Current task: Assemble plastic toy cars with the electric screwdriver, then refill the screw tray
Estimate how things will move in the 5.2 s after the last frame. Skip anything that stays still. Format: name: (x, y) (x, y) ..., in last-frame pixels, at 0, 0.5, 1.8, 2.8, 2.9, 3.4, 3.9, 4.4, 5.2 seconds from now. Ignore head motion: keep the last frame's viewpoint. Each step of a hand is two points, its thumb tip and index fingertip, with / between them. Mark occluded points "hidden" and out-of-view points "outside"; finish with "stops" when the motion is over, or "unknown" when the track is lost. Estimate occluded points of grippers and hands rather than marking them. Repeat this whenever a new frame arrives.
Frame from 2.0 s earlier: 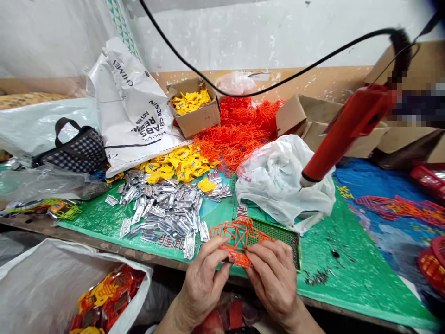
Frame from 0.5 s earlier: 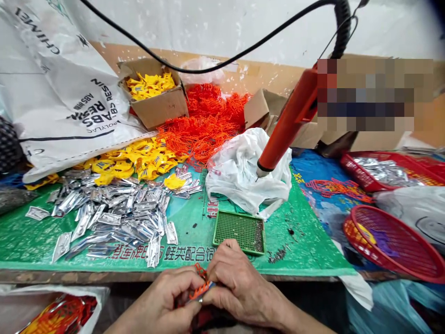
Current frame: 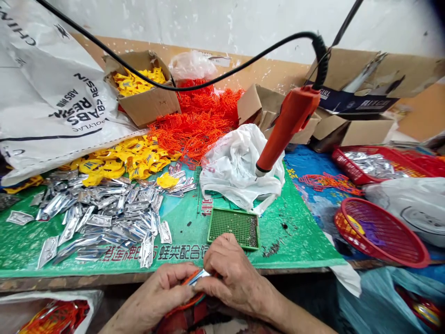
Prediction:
orange plastic toy car frame: (193, 286) (195, 271) (195, 255) (197, 254) stops
red electric screwdriver: (286, 126) (267, 134) (275, 180) (275, 181) (275, 181) (289, 174) (265, 187) (261, 191) (261, 193)
silver plastic side panel: (198, 276) (194, 256) (195, 242) (196, 242) (195, 241) (196, 244) (199, 246) stops
left hand: (202, 292)/(209, 297) (199, 264)/(200, 273) (201, 246)/(202, 244) (201, 246)/(200, 244) (199, 247)/(198, 244) (202, 248)/(204, 246) (206, 250)/(206, 245) stops
right hand: (191, 287)/(206, 281) (269, 135)/(269, 119) (243, 196)/(250, 184) (243, 198)/(252, 182) (243, 198)/(250, 187) (252, 192)/(258, 173) (215, 214)/(226, 175) (206, 223)/(214, 191) (206, 228)/(210, 205)

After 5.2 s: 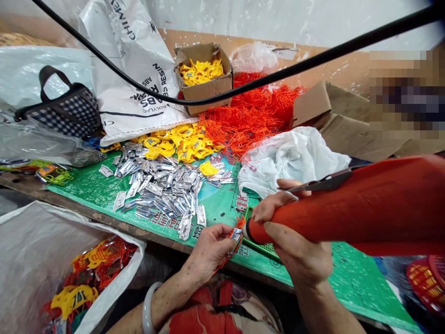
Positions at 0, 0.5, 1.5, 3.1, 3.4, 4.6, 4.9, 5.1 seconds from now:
red electric screwdriver: (351, 208) (350, 207) (358, 198) (358, 193) (377, 204) (352, 223) (363, 222) (374, 201)
silver plastic side panel: (236, 236) (235, 236) (229, 224) (233, 232) (235, 234) (236, 234) (234, 233) (228, 225)
left hand: (244, 242)/(240, 238) (242, 243)/(240, 238) (234, 227)/(227, 225) (241, 228)/(234, 230) (244, 230)/(237, 232) (243, 230)/(237, 231) (241, 229)/(233, 231) (234, 228)/(228, 227)
right hand: (261, 223)/(271, 203) (264, 222)/(275, 195) (295, 205)/(308, 195) (298, 199)/(310, 193) (302, 216)/(319, 177) (255, 235)/(263, 207) (262, 237)/(275, 193) (284, 215)/(302, 182)

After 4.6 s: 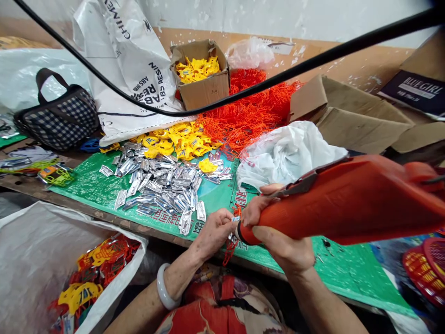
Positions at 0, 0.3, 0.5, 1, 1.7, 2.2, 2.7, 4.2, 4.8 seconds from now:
orange plastic toy car frame: (233, 237) (232, 236) (228, 229) (182, 224) (172, 213) (197, 214) (207, 213) (210, 206) (194, 212)
red electric screwdriver: hidden hidden hidden (354, 164) (335, 138) stops
silver plastic side panel: (234, 227) (233, 227) (226, 219) (177, 209) (154, 206) hidden hidden hidden hidden
silver plastic side panel: hidden hidden hidden hidden (202, 205) (208, 220) (209, 230) (210, 220) (209, 222)
left hand: (241, 223)/(235, 225) (240, 223)/(232, 225) (232, 221)/(226, 221) (179, 202)/(179, 198) (151, 200)/(170, 203) (183, 198)/(198, 207) (198, 203)/(208, 202) (213, 224)/(214, 216) (198, 214)/(198, 207)
right hand: (251, 225)/(258, 198) (257, 226)/(270, 184) (278, 204)/(295, 172) unknown

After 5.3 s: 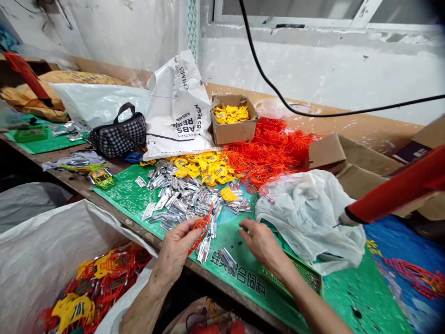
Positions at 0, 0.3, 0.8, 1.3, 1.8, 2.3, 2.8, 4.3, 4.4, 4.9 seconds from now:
orange plastic toy car frame: (202, 230) (206, 229) (208, 234) (209, 235) (217, 241) (244, 245) (260, 253) (261, 259) (260, 260) (266, 260)
silver plastic side panel: hidden (231, 208) (235, 234) (236, 233) (241, 244) (245, 253) (258, 269) (270, 284) stops
left hand: (205, 228)/(204, 219) (208, 229)/(208, 220) (212, 227)/(210, 224) (215, 230)/(214, 223) (224, 234)/(226, 228) (245, 248)/(253, 242) (252, 260)/(261, 261) (253, 285)/(271, 292) (253, 283)/(269, 289) (253, 273)/(262, 275)
right hand: (241, 231)/(238, 230) (234, 213)/(232, 209) (249, 227)/(241, 225) (234, 235)/(237, 227) (243, 241)/(249, 238) (248, 250)/(253, 252) (266, 270)/(263, 272) (273, 285)/(265, 278) (271, 285)/(261, 274) (278, 284)/(269, 276)

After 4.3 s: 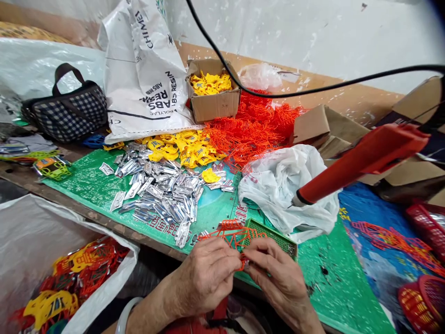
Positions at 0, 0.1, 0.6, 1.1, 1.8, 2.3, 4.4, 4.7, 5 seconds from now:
orange plastic toy car frame: (237, 241) (237, 242) (242, 241) (242, 243) (242, 248) (241, 248) (231, 260) stops
red electric screwdriver: (359, 162) (359, 162) (359, 162) (359, 162) (359, 162) (359, 162) (372, 234) stops
silver plastic side panel: (245, 264) (244, 264) (242, 264) (242, 267) (247, 271) (238, 270) (233, 245) stops
left hand: (229, 267)/(245, 273) (228, 265)/(243, 270) (228, 256)/(237, 257) (238, 265)/(237, 264) (238, 270)/(239, 274) (231, 265)/(234, 274) (241, 251)/(241, 241) stops
right hand: (248, 264)/(240, 260) (246, 264)/(236, 257) (253, 263)/(244, 257) (250, 262)/(246, 260) (243, 268)/(246, 270) (246, 271)/(241, 273) (300, 239)/(310, 239) (298, 238)/(305, 236) (296, 239)/(306, 238)

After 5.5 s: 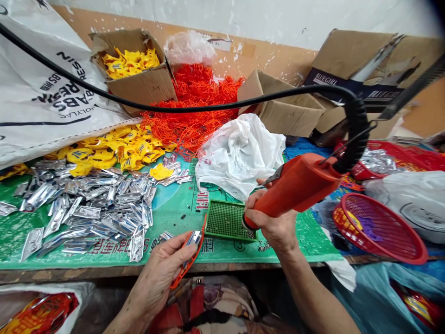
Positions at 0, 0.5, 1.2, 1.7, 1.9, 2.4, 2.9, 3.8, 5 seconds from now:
orange plastic toy car frame: (192, 254) (192, 253) (194, 253) (194, 249) (194, 248) (194, 248) (193, 249) (190, 236) (197, 235)
red electric screwdriver: (292, 189) (309, 182) (297, 187) (306, 190) (305, 191) (304, 195) (309, 190) (270, 175) (269, 168)
silver plastic side panel: (195, 239) (193, 238) (195, 238) (196, 237) (196, 236) (195, 237) (195, 237) (194, 232) (200, 226)
left hand: (200, 245)/(201, 235) (198, 242)/(199, 233) (199, 242)/(201, 233) (199, 240)/(202, 230) (200, 241)/(203, 230) (201, 241)/(202, 234) (201, 241)/(202, 233) (203, 236)/(210, 230) (211, 231)/(215, 226)
right hand: (246, 210)/(255, 204) (250, 209)/(259, 202) (248, 212)/(258, 205) (248, 219)/(255, 201) (248, 220)/(255, 200) (247, 221)/(253, 204) (252, 216)/(260, 199) (234, 201)/(250, 156) (218, 205)/(232, 171)

